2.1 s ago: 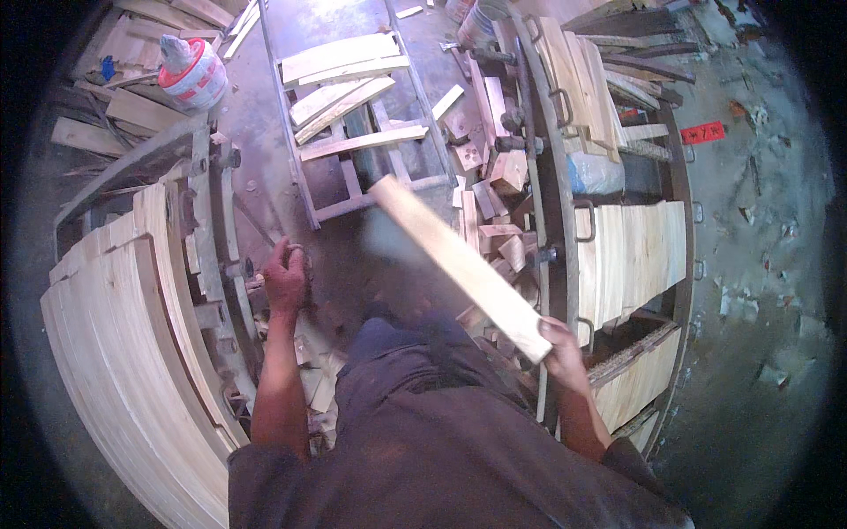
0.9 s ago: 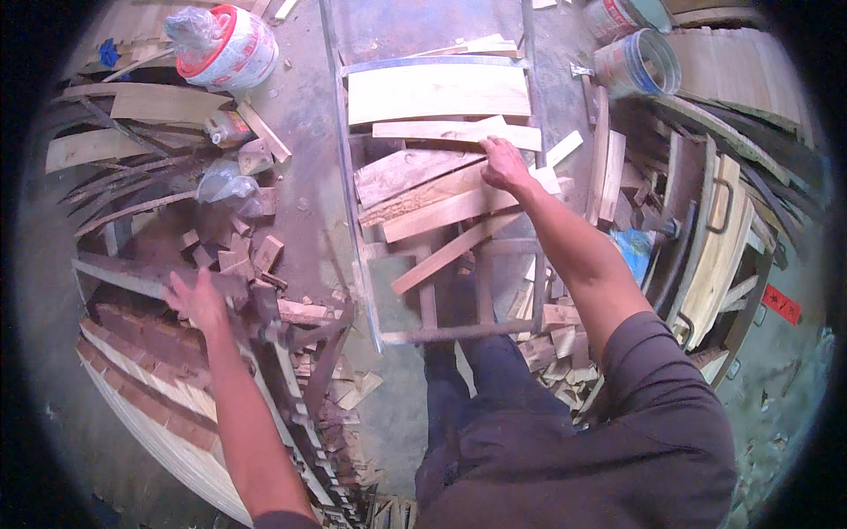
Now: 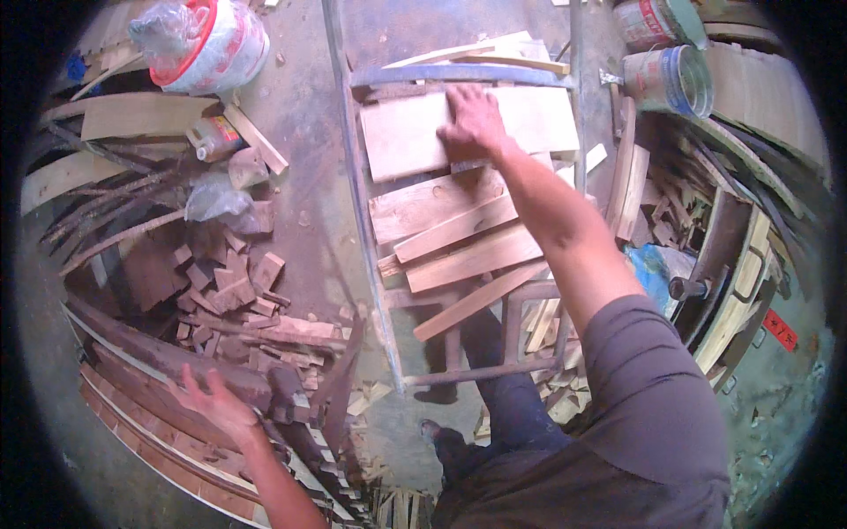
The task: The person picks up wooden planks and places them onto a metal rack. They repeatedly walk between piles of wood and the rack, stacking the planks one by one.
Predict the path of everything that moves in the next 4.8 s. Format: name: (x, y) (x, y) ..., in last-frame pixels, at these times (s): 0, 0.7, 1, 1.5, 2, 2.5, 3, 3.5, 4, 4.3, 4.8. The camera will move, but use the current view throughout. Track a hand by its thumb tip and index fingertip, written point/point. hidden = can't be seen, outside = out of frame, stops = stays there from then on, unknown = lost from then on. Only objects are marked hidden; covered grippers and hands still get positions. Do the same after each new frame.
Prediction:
wide pale board: (468, 131) (474, 178) (471, 5) stops
metal hand cart: (466, 227) (466, 227) (466, 227) (466, 227) (475, 243) (474, 237) (471, 243) (468, 275) (471, 304) (478, 261) (494, 121)
left hand: (207, 373)/(185, 366) (221, 354)/(195, 349) (220, 352)/(194, 347) (242, 380)/(207, 371) (404, 354)/(380, 353) (398, 342)/(392, 344) (385, 344)/(380, 343) (388, 369)/(380, 365) (396, 396)/(393, 394) (386, 348)/(380, 345) (368, 229)/(361, 224)
right hand: (445, 128)/(451, 89) (455, 188)/(461, 155) (487, 320)/(498, 295) (508, 372)/(515, 361) (555, 334)/(567, 331) (542, 327)/(547, 326) (538, 337)/(544, 336) (522, 367)/(528, 365) (527, 387)/(533, 385) (534, 336)/(537, 332) (554, 228)/(558, 227)

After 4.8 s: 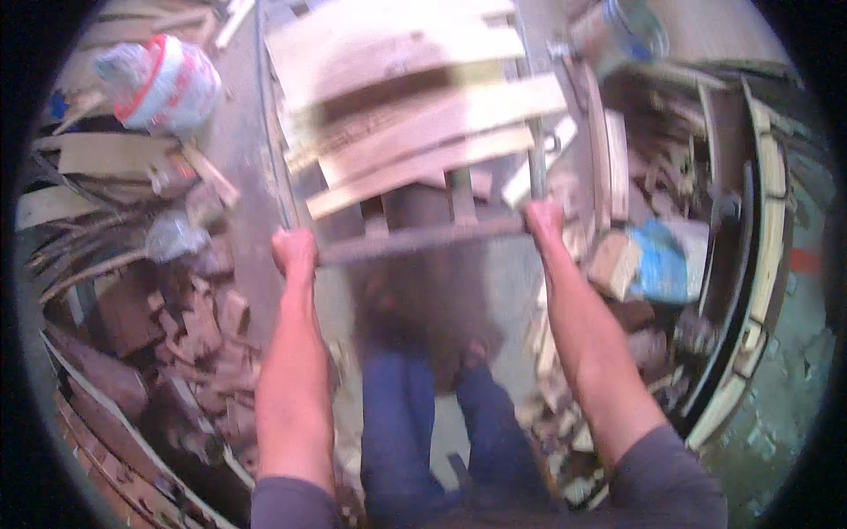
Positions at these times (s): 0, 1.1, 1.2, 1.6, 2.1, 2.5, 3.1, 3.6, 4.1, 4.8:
metal hand cart: (404, 79) (390, 7) outside outside outside outside outside hidden hidden hidden
left hand: (299, 244)/(294, 242) (275, 182)/(259, 190) (276, 215)/(266, 216) (360, 385)/(350, 370) (389, 465)/(369, 451) (421, 494)/(412, 485) outside outside outside outside
right hand: (524, 207)/(531, 208) (543, 155)/(565, 150) (527, 224)/(548, 217) (460, 442)/(454, 427) (568, 289)/(561, 269) (568, 261)/(557, 245) (347, 147)/(350, 133) (121, 301)/(116, 280) outside outside/(169, 527)

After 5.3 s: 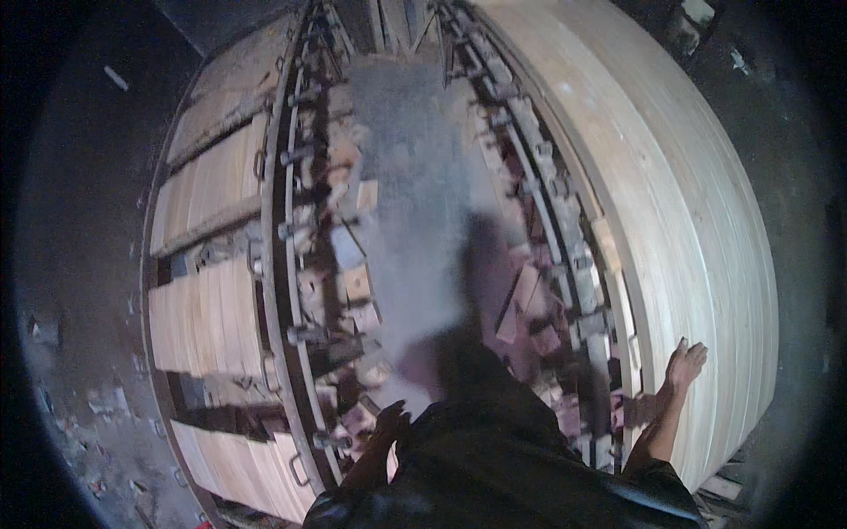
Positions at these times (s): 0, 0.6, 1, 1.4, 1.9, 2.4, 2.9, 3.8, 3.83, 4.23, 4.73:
left hand: (408, 413)/(404, 402) (368, 306)/(366, 311) (329, 185)/(326, 188) (356, 110)/(356, 116) (409, 28)/(412, 32) outside/(455, 4) outside/(450, 4) outside outside outside/(434, 0) outside
right hand: (685, 341)/(702, 345) (587, 135)/(611, 131) (596, 124)/(608, 129) (608, 147)/(623, 153) (567, 81)/(575, 85) (513, 33)/(532, 37) (513, 22)/(523, 25) outside outside outside outside/(443, 5)

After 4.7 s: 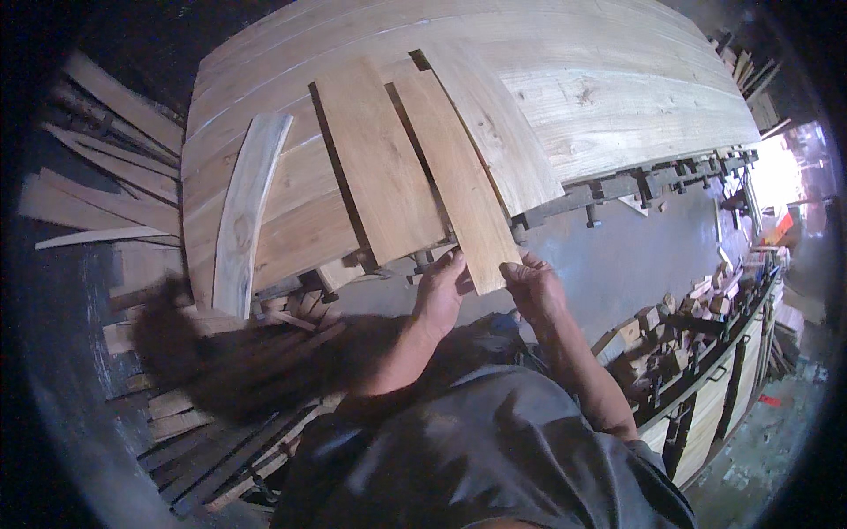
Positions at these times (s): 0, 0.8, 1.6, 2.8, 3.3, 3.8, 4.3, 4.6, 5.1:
smooth tan plank: (461, 175) (453, 138) (438, 136) (506, 234) (666, 219) (719, 212) (745, 253) (753, 311) (738, 363)
whitish plank with a knot: (246, 209) (246, 209) (268, 223) (420, 252) hidden hidden hidden hidden hidden
left hand: (457, 254)/(470, 246) (328, 310)/(328, 293) (316, 302)/(302, 295) (488, 295)/(496, 259) (663, 200)/(652, 192) (721, 214)/(713, 214) (752, 229)/(741, 224) (753, 222)/(744, 217) (759, 228)/(753, 223)
right hand: (509, 264)/(500, 251) (492, 260)/(493, 258) (484, 229)/(483, 237) (575, 321)/(562, 281) (675, 294)/(667, 276) (715, 252)/(731, 241) (738, 272)/(749, 273) (748, 321)/(758, 330) (736, 362)/(741, 377)

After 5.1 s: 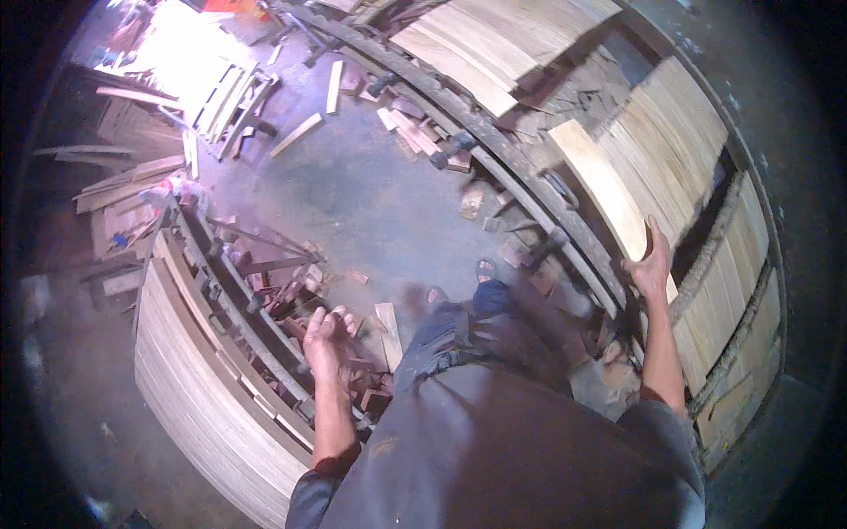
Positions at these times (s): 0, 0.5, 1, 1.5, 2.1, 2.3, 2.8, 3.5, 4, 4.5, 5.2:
smooth tan plank: (613, 201) (335, 256) (255, 227) (321, 2) outside outside outside outside outside outside hidden
left hand: (333, 316)/(328, 303) (352, 275)/(353, 261) (238, 226)/(249, 211) (230, 156)/(237, 159) (232, 153)/(237, 165) (230, 158)/(235, 168) (188, 178)/(191, 185) (207, 146)/(212, 155) (213, 139)/(216, 150) (198, 154)/(200, 165) (175, 197)/(174, 207)
right hand: (627, 258)/(651, 217) (389, 272)/(366, 217) (293, 211)/(270, 185) (324, 21)/outside (330, 14)/(334, 2) (322, 13)/(327, 2) (308, 44)/(319, 35) (290, 73)/(299, 71) (286, 67)/(296, 67) (298, 64)/(303, 64) (222, 107)/(225, 109)

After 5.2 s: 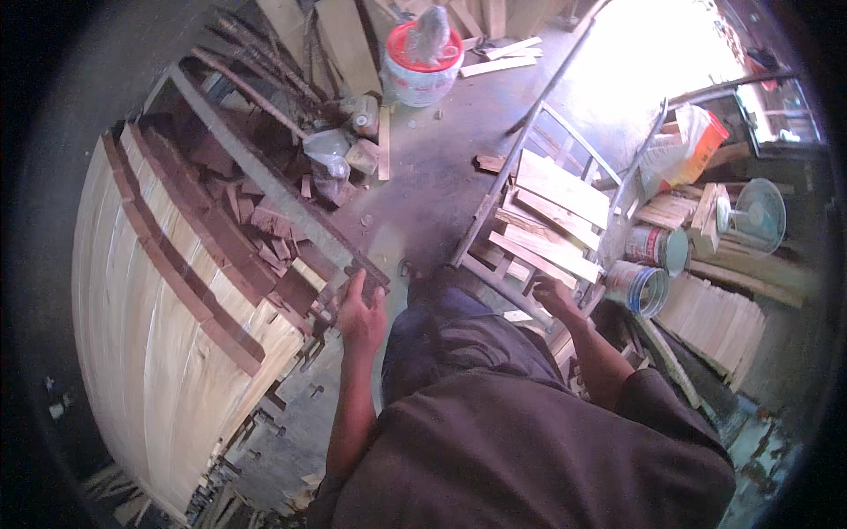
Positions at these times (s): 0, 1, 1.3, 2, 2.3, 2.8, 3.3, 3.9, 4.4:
long brown plank: hidden hidden hidden outside outside outside outside (540, 1) (556, 1)
left hand: (379, 291)/(362, 272) (369, 240)/(345, 233) (400, 99)/(387, 94) unknown
right hand: (536, 296)/(536, 282) (532, 138)/(524, 127) (587, 178)/(585, 173) (601, 87)/(599, 81) (610, 113)/(604, 114) (646, 63)/(644, 63) (605, 5)/(598, 3) outside outside

